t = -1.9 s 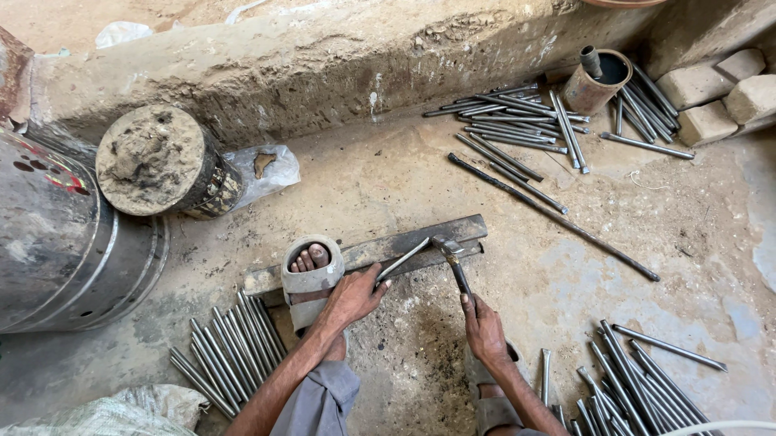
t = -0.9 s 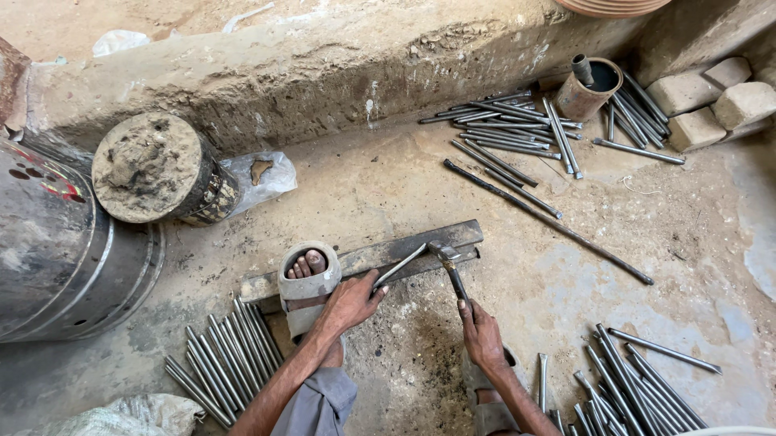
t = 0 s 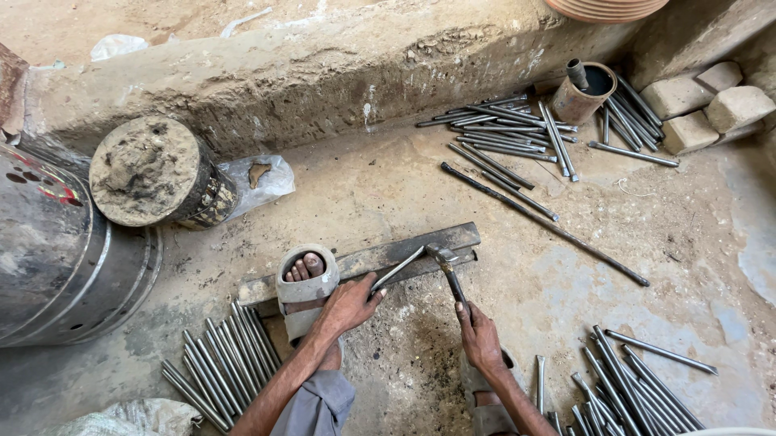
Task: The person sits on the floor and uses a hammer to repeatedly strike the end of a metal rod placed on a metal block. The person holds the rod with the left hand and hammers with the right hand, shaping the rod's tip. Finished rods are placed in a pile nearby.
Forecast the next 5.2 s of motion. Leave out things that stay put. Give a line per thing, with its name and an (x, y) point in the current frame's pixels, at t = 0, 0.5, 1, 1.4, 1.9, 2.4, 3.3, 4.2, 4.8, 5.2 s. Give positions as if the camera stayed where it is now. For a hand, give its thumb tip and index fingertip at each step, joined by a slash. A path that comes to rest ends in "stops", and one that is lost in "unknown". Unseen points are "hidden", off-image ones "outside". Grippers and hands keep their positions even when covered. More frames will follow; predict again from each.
hammer with dark handle: (451, 277) (456, 267) (454, 264) (455, 266) (457, 267) (460, 268) (466, 271) stops
left hand: (382, 293)/(373, 284) (387, 282)/(378, 268) (386, 279)/(377, 267) (386, 282)/(378, 270) (388, 284)/(379, 272) (388, 286)/(381, 273) (393, 289)/(383, 276) stops
right hand: (458, 301)/(456, 307) (463, 290)/(465, 297) (462, 288)/(463, 297) (460, 289)/(457, 299) (463, 290)/(461, 292) (467, 290)/(465, 293) (472, 291)/(466, 309) (471, 294)/(465, 308) stops

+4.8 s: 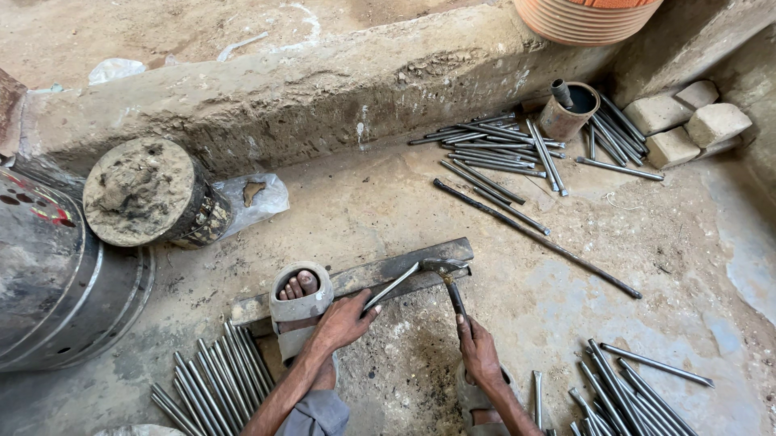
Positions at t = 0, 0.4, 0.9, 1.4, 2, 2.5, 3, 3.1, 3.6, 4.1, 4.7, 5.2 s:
right hand: (459, 311)/(455, 325) (460, 313)/(455, 328) (459, 315)/(456, 333) (462, 315)/(455, 334) (463, 316)/(456, 337) (465, 314)/(456, 339) (467, 314)/(458, 340) (466, 315)/(458, 340) (469, 324)/(454, 343) (461, 327)/(445, 345) stops

